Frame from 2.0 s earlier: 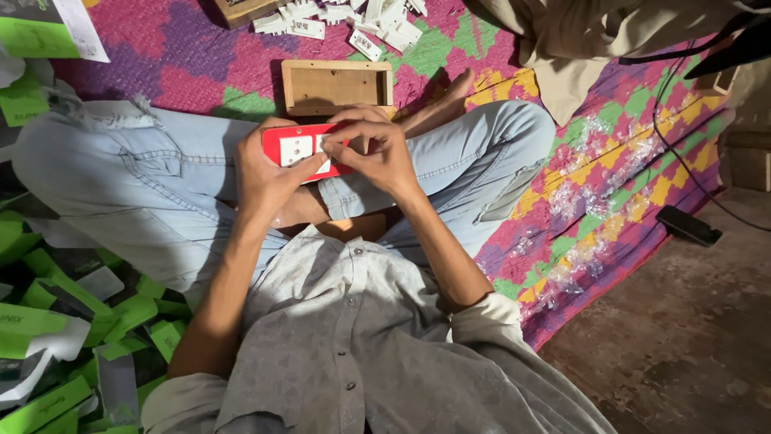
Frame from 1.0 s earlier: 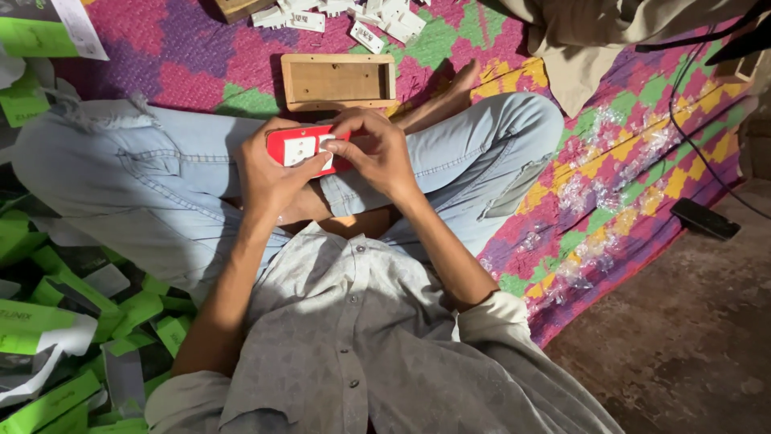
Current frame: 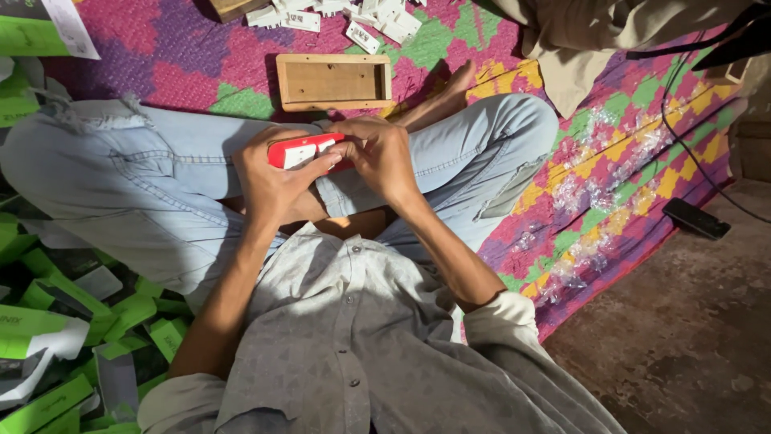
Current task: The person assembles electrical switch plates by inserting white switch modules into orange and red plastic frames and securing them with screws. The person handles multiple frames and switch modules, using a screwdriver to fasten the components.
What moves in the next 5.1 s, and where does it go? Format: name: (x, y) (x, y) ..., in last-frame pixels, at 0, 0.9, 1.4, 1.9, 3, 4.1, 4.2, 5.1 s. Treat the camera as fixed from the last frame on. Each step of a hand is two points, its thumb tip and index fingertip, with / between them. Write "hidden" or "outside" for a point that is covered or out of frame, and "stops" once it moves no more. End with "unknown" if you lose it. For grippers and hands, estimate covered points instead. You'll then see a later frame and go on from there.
red switch plate with white modules: (319, 149) (317, 146) (309, 143) (313, 144) (328, 159) (337, 160) (337, 160) (319, 152)
left hand: (336, 154)/(309, 137) (332, 157)/(308, 136) (318, 151)/(301, 130) (320, 154)/(308, 134) (326, 159)/(317, 147) (331, 163)/(315, 154) (331, 162)/(315, 153) (323, 152)/(307, 135)
right hand: (334, 145)/(332, 125) (329, 143)/(333, 115) (317, 143)/(332, 139) (341, 160)/(332, 139) (351, 152)/(336, 139) outside outside (347, 144)/(346, 138)

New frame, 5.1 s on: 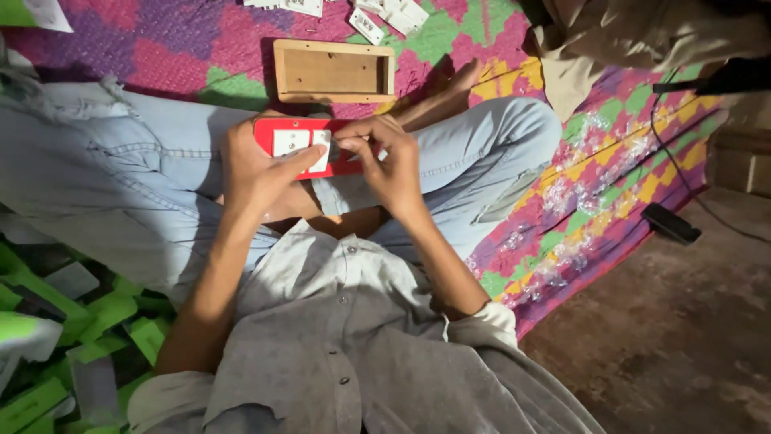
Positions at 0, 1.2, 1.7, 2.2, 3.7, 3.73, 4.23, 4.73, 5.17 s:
red switch plate with white modules: (316, 147) (314, 150) (314, 153) (316, 150) outside outside outside outside outside
left hand: (320, 148)/(303, 129) (332, 145)/(303, 142) (333, 148)/(309, 138) (329, 151)/(308, 133) outside outside outside outside outside
right hand: (346, 140)/(345, 135) (334, 140)/(324, 116) (346, 142)/(326, 118) (337, 140)/(328, 118) (328, 93)/(322, 66) (327, 93)/(321, 67) (317, 102)/(308, 68) (315, 102)/(314, 77) outside

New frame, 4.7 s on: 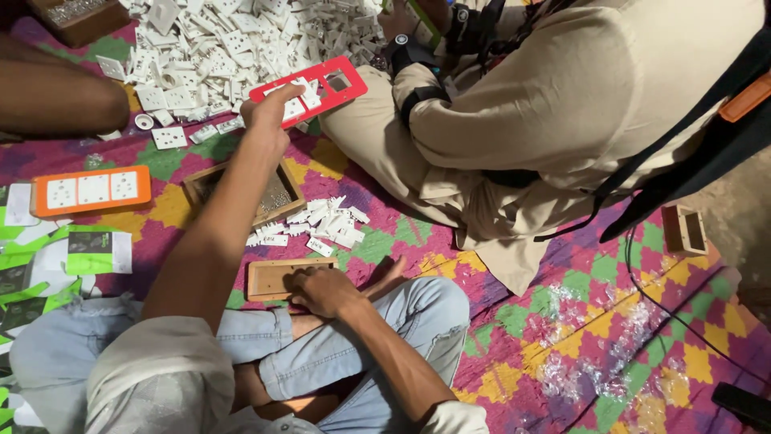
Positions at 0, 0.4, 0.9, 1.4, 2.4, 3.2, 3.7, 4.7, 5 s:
red switch plate with white modules: (308, 93) (314, 90) (309, 94) (297, 92) (328, 83) (351, 97) stops
left hand: (304, 83)/(280, 85) (311, 82)/(291, 79) (309, 84)/(280, 80) (299, 86)/(263, 82) (324, 77)/(294, 77) (294, 291)/(281, 293) (304, 301)/(291, 298) stops
right hand: (293, 303)/(296, 286) (325, 204)/(336, 162) (324, 134)/(303, 62) (302, 275)/(306, 237) (284, 306)/(286, 276) (293, 296)/(288, 271) (303, 296)/(296, 274) stops

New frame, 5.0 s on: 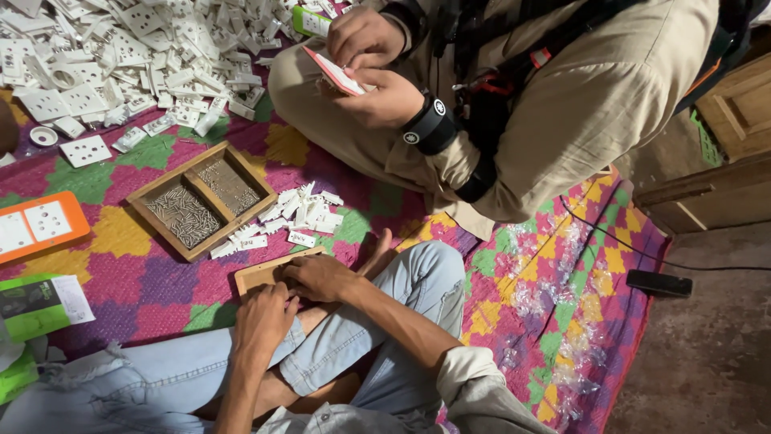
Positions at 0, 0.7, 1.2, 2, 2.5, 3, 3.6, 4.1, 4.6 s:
left hand: (295, 300)/(280, 297) (305, 298)/(291, 292) (298, 299)/(300, 289) (292, 310)/(296, 303) (313, 181)/(292, 164) (328, 131)/(317, 123) (296, 288)/(292, 285) stops
right hand: (290, 295)/(281, 276) (279, 260)/(274, 252) (190, 219)/(169, 210) (174, 227)/(167, 214) (359, 164)/(362, 159) (361, 90)/(363, 84) (306, 287)/(301, 274) (307, 282)/(302, 270) (303, 281)/(301, 270)

